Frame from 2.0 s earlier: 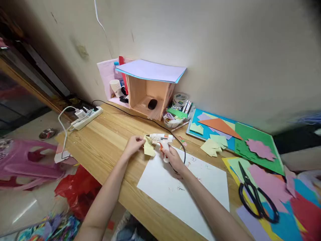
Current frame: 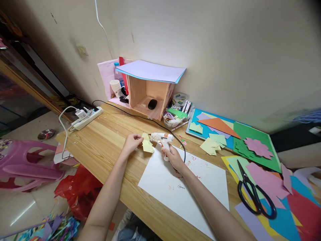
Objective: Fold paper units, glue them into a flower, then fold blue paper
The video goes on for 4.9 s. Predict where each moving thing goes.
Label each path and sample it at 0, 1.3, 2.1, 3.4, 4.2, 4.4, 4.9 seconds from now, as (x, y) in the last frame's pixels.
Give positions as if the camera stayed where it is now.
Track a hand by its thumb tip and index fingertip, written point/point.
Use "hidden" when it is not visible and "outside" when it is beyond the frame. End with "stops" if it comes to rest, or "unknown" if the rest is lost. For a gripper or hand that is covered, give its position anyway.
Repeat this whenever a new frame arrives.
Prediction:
white hot glue gun: (164, 140) (160, 133) (163, 135) stops
pale yellow folded paper assembly: (147, 144) (157, 150) (188, 181) (202, 181) (201, 188) (201, 190) (199, 186)
left hand: (144, 139)/(143, 140) (153, 141)/(153, 142) (186, 169)/(189, 167) (205, 186)/(197, 167) (203, 188)/(201, 175) (204, 192)/(203, 178) (206, 193)/(200, 176)
right hand: (163, 147)/(163, 152) (162, 147)/(161, 137) (201, 174)/(194, 172) (212, 183)/(210, 173) (207, 187)/(208, 190) (207, 188)/(205, 186) (207, 186)/(208, 188)

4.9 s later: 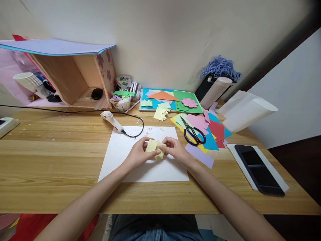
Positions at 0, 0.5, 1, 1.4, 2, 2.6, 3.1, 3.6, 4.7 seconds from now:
left hand: (160, 152)/(155, 141) (158, 153)/(157, 144) (156, 150)/(153, 139) (154, 153)/(155, 141) (155, 153)/(157, 143) (154, 151)/(156, 143) (156, 150)/(158, 143) (152, 139)/(153, 143) (152, 139)/(151, 145)
right hand: (159, 146)/(162, 148) (158, 148)/(158, 148) (160, 144)/(158, 147) (160, 144)/(159, 148) (159, 144)/(158, 149) (162, 141)/(162, 145) (162, 142)/(162, 146) (163, 140)/(162, 145) (164, 139)/(166, 144)

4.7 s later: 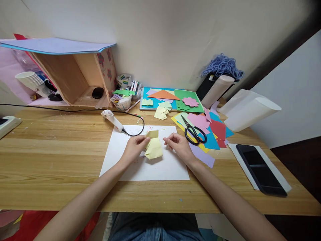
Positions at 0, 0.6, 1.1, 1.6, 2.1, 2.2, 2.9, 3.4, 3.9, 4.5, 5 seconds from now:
white hot glue gun: (112, 119) (112, 119) (112, 119) (112, 119) (113, 119) (115, 118) (123, 122) (123, 124) stops
pale yellow folded paper assembly: (153, 146) (153, 146) (147, 150) (104, 143) (101, 137) (103, 136) (108, 134) stops
left hand: (152, 138)/(152, 144) (151, 138)/(149, 145) (148, 140)/(143, 147) (107, 137)/(105, 140) (98, 131)/(98, 133) (98, 130)/(98, 130) (101, 127)/(103, 129) stops
right hand: (164, 138)/(167, 143) (169, 136)/(168, 131) unknown

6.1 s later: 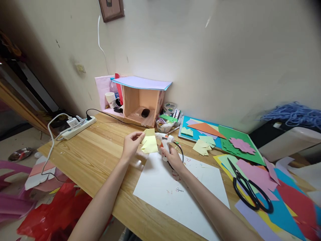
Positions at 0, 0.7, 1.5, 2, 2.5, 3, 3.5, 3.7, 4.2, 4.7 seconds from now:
white hot glue gun: (165, 141) (148, 139) stops
pale yellow folded paper assembly: (149, 142) (166, 155) (171, 157) (170, 158) (171, 158) (173, 161) (173, 163) (173, 164) stops
left hand: (145, 134)/(145, 134) (162, 146)/(161, 144) (169, 151)/(166, 146) (171, 154)/(165, 146) (172, 158)/(167, 149) (174, 158)/(171, 159) (174, 159)/(170, 162) (174, 160)/(170, 162) stops

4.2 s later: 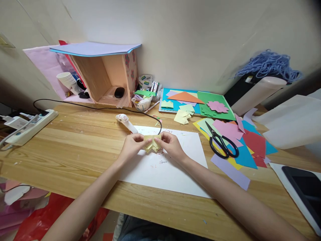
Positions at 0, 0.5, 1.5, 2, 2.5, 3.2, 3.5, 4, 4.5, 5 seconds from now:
left hand: (154, 141)/(149, 143) (153, 140)/(149, 143) (152, 138)/(150, 141) (150, 135)/(149, 138) (149, 136)/(148, 139) (156, 147)/(154, 144) (156, 145)/(154, 142) (155, 144)/(152, 138) (152, 143)/(149, 136) (154, 144)/(152, 141)

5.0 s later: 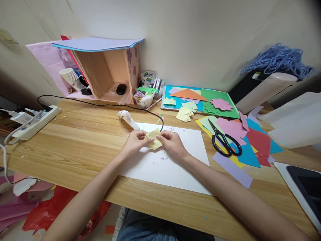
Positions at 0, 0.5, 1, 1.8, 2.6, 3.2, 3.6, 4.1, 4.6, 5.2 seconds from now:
pale yellow folded paper unit: (185, 115) (185, 115) (185, 115) (182, 117) (182, 117) (170, 130) (168, 134) (165, 133) stops
left hand: (156, 140)/(153, 138) (153, 134)/(153, 139) (153, 134)/(154, 138) (154, 135)/(156, 138) (156, 137)/(158, 139) (153, 133)/(155, 135) (154, 134)/(156, 136) (154, 134)/(154, 137) (155, 134)/(155, 137) (156, 139)/(156, 140)
right hand: (156, 136)/(157, 139) (156, 137)/(156, 140) (156, 138)/(157, 141) (181, 120)/(174, 114) (184, 119)/(179, 115) (168, 132)/(173, 133) (165, 138)/(169, 139) (165, 132)/(162, 129) (165, 126)/(165, 130) (163, 130)/(165, 131)

